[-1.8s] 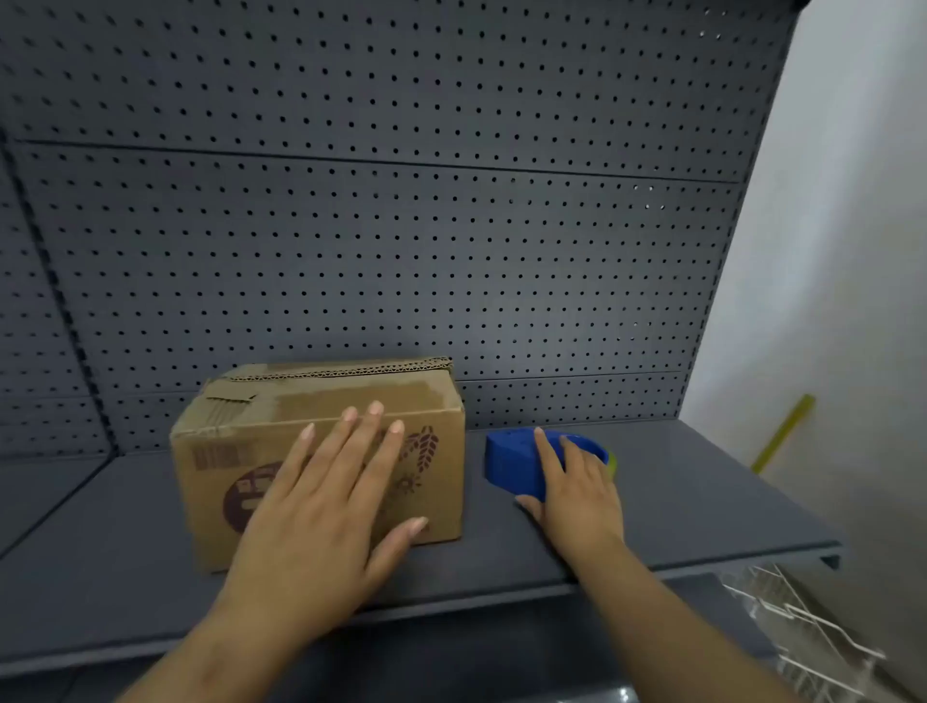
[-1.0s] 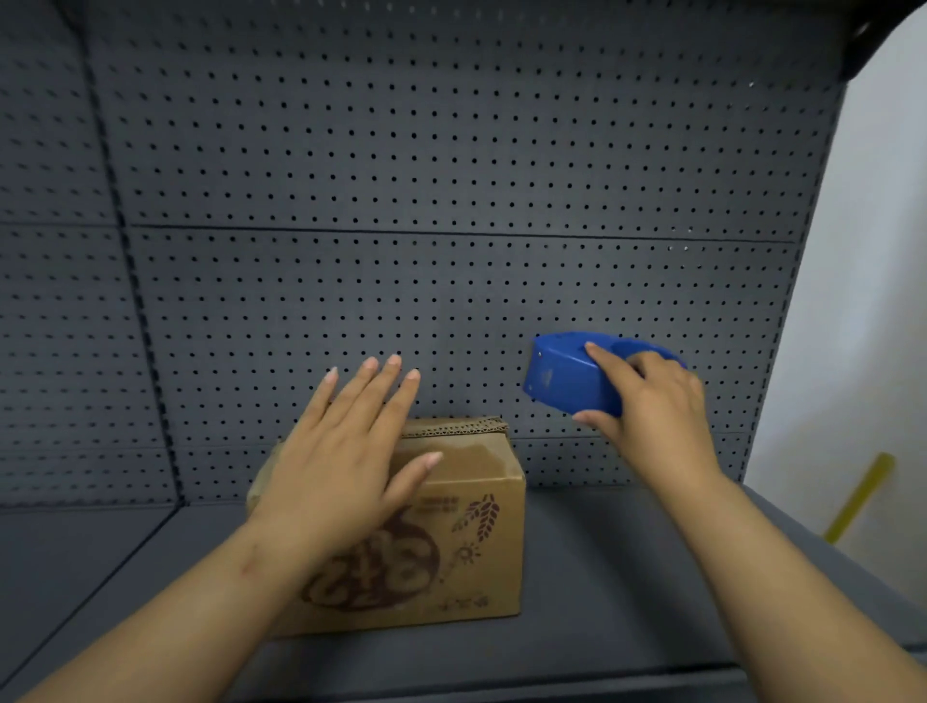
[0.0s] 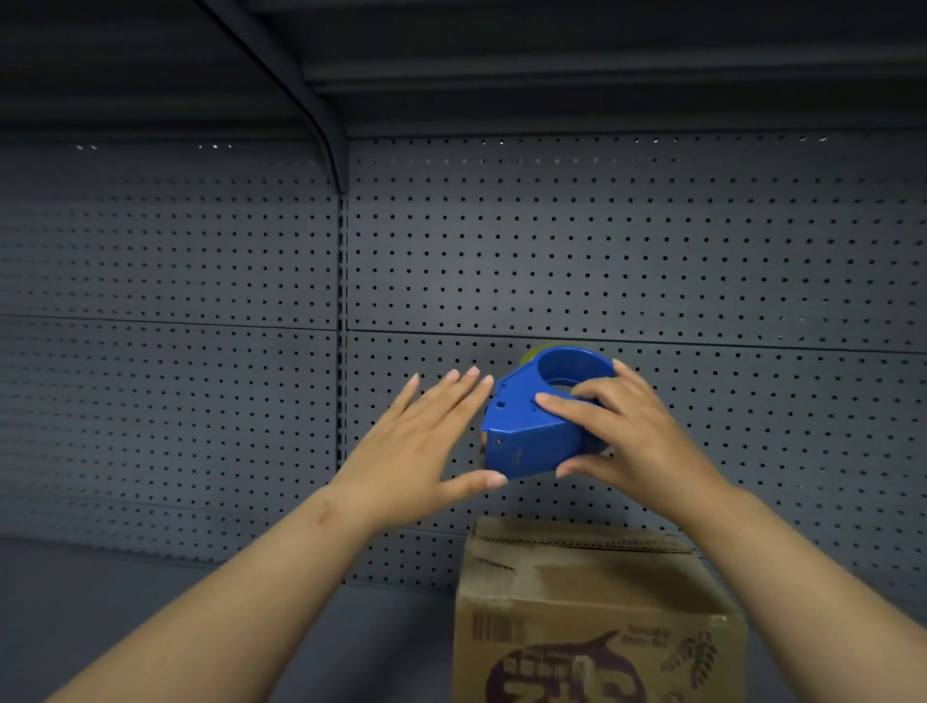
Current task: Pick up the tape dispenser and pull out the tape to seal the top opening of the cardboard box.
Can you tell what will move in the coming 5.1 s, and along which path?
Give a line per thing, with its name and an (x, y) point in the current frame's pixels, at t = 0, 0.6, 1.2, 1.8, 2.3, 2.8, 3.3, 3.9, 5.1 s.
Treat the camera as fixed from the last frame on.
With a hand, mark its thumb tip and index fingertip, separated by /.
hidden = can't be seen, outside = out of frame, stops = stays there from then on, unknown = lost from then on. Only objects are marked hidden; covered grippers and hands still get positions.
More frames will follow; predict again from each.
blue tape dispenser: (550, 412) (549, 412) (569, 429) (609, 437) (608, 454) (610, 452) (612, 455) (611, 474) (780, 513)
left hand: (506, 474)/(489, 369) (497, 466)/(501, 388) (519, 438)/(521, 381) (539, 427)/(543, 370) (536, 440)/(568, 424) (539, 449)/(540, 441) (516, 439)/(518, 432) (537, 454)/(538, 464) (456, 487)/(451, 500)
right hand: (555, 467)/(541, 389) (549, 455)/(548, 381) (573, 474)/(574, 397) (613, 478)/(608, 400) (614, 493)/(606, 413) (617, 492)/(606, 420) (619, 497)/(606, 427) (618, 522)/(600, 441) (825, 567)/(759, 457)

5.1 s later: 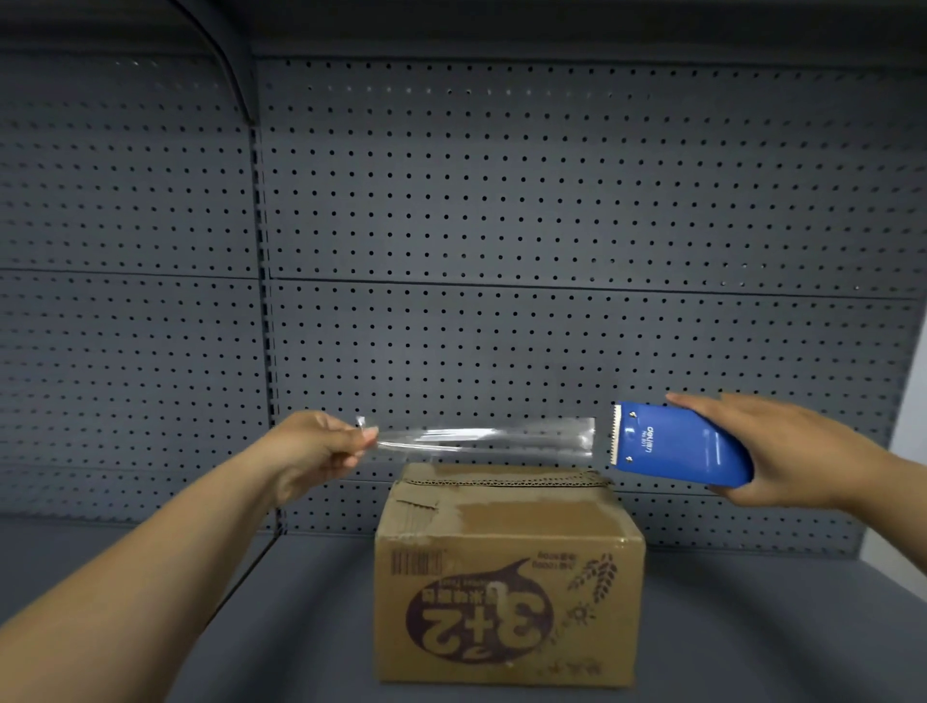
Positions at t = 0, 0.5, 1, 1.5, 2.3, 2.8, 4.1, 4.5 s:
blue tape dispenser: (681, 445) (664, 445) (664, 456) (663, 473) (671, 478) (677, 480) (726, 510) (702, 513)
left hand: (379, 434)/(373, 447) (393, 466)/(384, 475) (396, 490)/(392, 494) (401, 497)/(396, 508) (410, 499)/(427, 537) (567, 468)/(544, 440) (568, 493)/(551, 470) (571, 497)/(556, 469)
right hand: (715, 491)/(665, 394) (698, 473)/(644, 387) (700, 485)/(642, 407) (702, 510)/(643, 427) (702, 517)/(654, 431) (707, 516)/(653, 432) (760, 554)/(692, 474) (756, 550)/(675, 489)

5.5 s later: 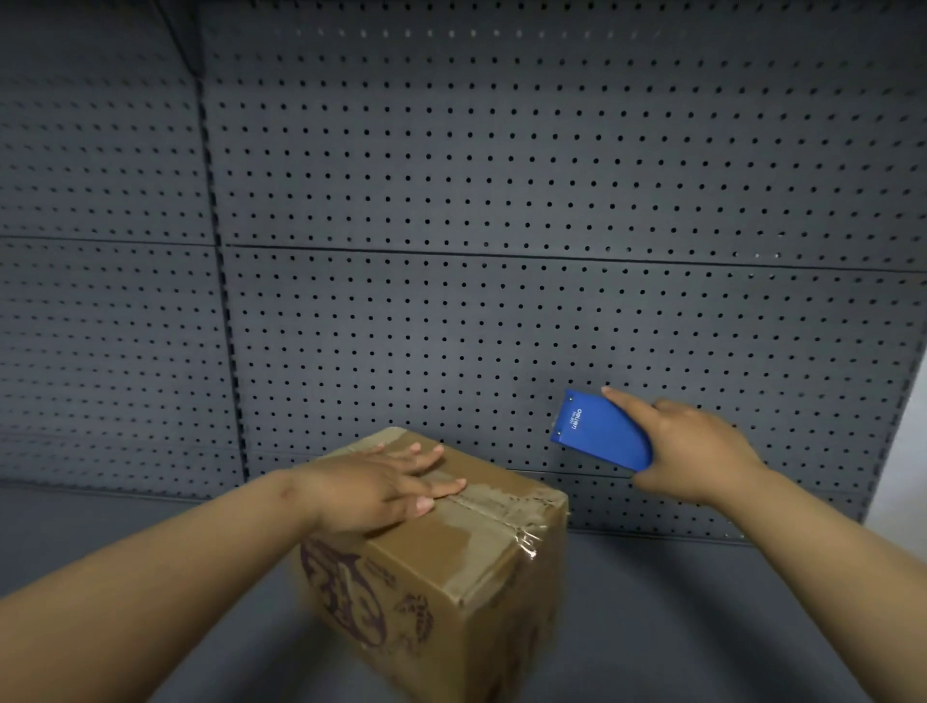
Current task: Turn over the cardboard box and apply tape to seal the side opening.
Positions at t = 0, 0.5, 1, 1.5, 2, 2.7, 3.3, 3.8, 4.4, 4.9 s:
blue tape dispenser: (608, 432) (548, 430) (533, 410) (504, 418) (447, 430) (456, 439) (606, 503) (618, 538) (603, 548) (606, 549)
brown cardboard box: (432, 565) (413, 573) (471, 577) (411, 555) (421, 570) stops
left hand: (436, 496)/(466, 473) (508, 507)/(472, 464) (510, 579)/(526, 502) (423, 542)/(452, 462) (363, 382)/(402, 394) (375, 416)/(376, 429) (322, 464)/(319, 475) (346, 512)/(337, 528) (352, 527)/(332, 540) (343, 521)/(343, 505)
right hand: (633, 458)/(606, 372) (573, 463)/(549, 368) (555, 448)/(536, 347) (539, 461)/(493, 354) (490, 484)/(430, 365) (498, 484)/(435, 372) (650, 559)/(593, 422) (656, 584)/(601, 462) (644, 599)/(592, 475) (641, 600)/(590, 474)

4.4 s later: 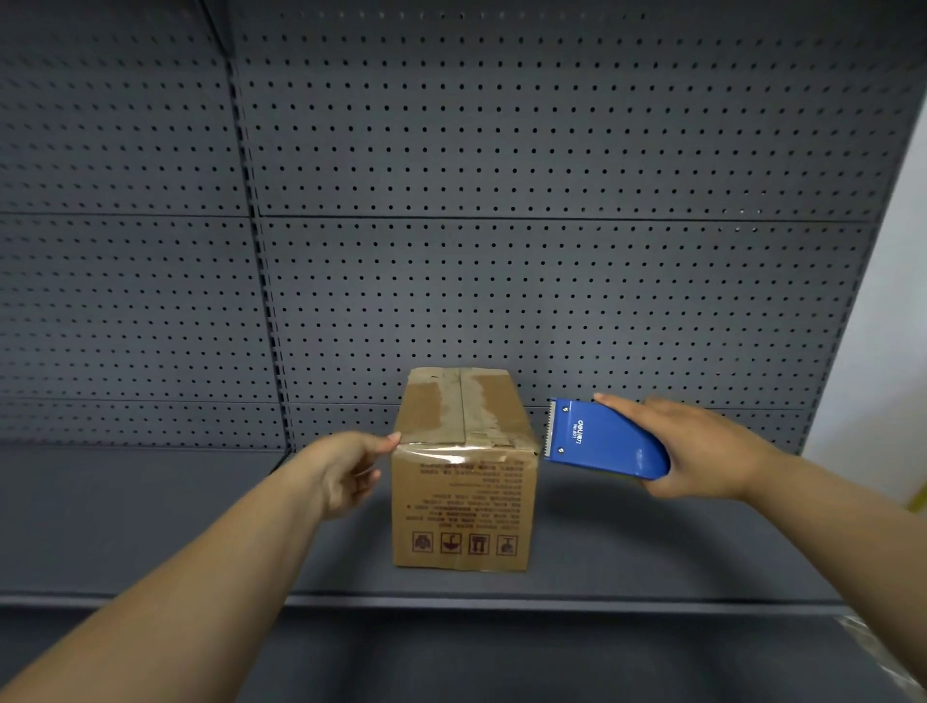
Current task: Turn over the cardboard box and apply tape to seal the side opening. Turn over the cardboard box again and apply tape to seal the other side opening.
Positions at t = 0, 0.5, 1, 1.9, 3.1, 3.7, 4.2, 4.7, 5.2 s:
blue tape dispenser: (607, 441) (609, 441) (606, 443) (623, 455) (644, 476) (597, 410) (614, 370) (546, 355) (501, 350)
brown cardboard box: (463, 470) (463, 470) (463, 470) (463, 470) (463, 470) (460, 469) (427, 479) (389, 461) (391, 472)
left hand: (410, 440)/(395, 451) (405, 433)/(396, 428) (514, 431)/(525, 396) (504, 443)/(515, 413) (513, 439)/(520, 415) (544, 431)/(527, 414) (463, 454)/(485, 436) (302, 415)/(325, 393) (364, 399)/(330, 392)
right hand: (638, 475)/(597, 387) (635, 476)/(596, 387) (629, 479)/(593, 391) (641, 498)/(611, 406) (671, 488)/(630, 419) (618, 436)/(607, 353) (635, 406)/(633, 323) (563, 391)/(564, 311) (524, 384)/(511, 300)

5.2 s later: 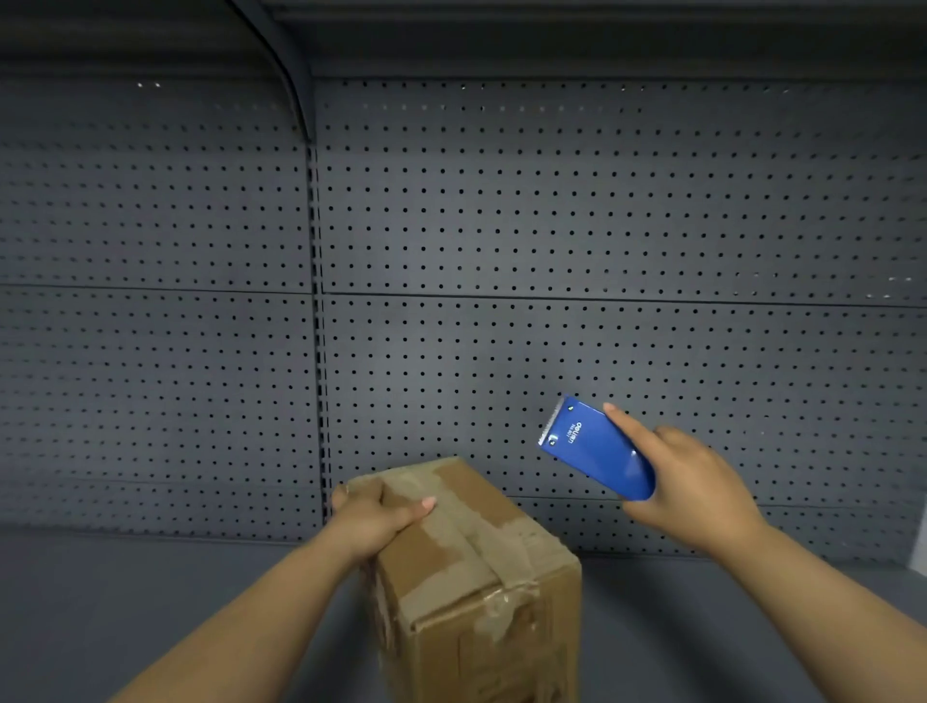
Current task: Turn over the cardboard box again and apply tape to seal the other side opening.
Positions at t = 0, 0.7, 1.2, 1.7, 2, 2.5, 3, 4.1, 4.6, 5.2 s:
blue tape dispenser: (598, 449) (564, 443) (559, 453) (648, 496) (727, 558) (711, 587) (689, 579) (692, 584) (692, 587) (703, 595)
brown cardboard box: (466, 591) (509, 590) stops
left hand: (437, 501)/(390, 485) (478, 408)/(485, 417) (496, 434)/(502, 434) (492, 470)/(491, 480) (452, 526)/(449, 537) (446, 560)/(431, 576) (440, 563)/(427, 581) (574, 598)/(581, 524) (547, 571)/(526, 568) (543, 567)/(520, 569)
right hand: (626, 490)/(611, 394) (596, 482)/(560, 391) (597, 493)/(546, 399) (689, 543)/(637, 432) (770, 607)/(711, 486) (745, 623)/(702, 514) (724, 626)/(673, 511) (721, 633)/(676, 517) (728, 643)/(677, 523) (743, 630)/(672, 526)

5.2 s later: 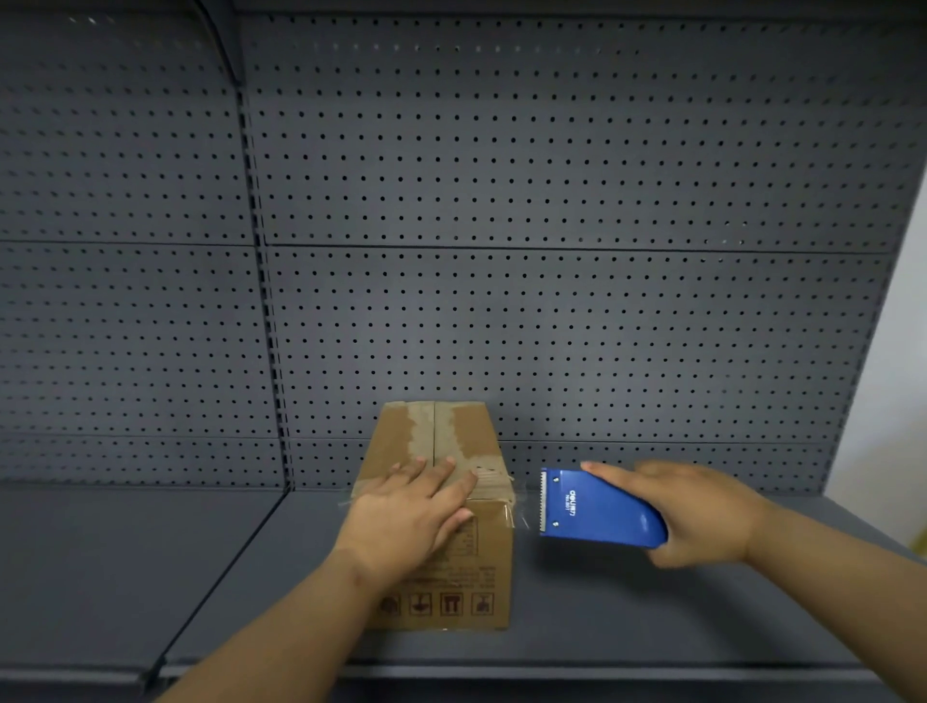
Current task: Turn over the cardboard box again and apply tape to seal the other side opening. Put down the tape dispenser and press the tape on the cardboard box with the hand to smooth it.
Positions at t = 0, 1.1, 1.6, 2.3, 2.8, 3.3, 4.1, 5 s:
blue tape dispenser: (601, 509) (590, 481) (608, 522) stops
brown cardboard box: (435, 517) (435, 517) (435, 517) (435, 517) (435, 517) (435, 517) (434, 518) (399, 525)
left hand: (463, 491)/(450, 497) (490, 509)/(483, 456) (485, 507)/(481, 454) (445, 477)/(430, 408) (431, 483)/(418, 417) (433, 498)/(410, 421) (535, 488)/(495, 444) (304, 500)/(328, 480)
right hand: (636, 538)/(580, 452) (607, 516)/(598, 425) (580, 541)/(590, 495) (488, 433)/(490, 385) (461, 470)/(467, 412) (456, 460)/(463, 424) (521, 415)/(520, 382) (474, 430)/(483, 397)

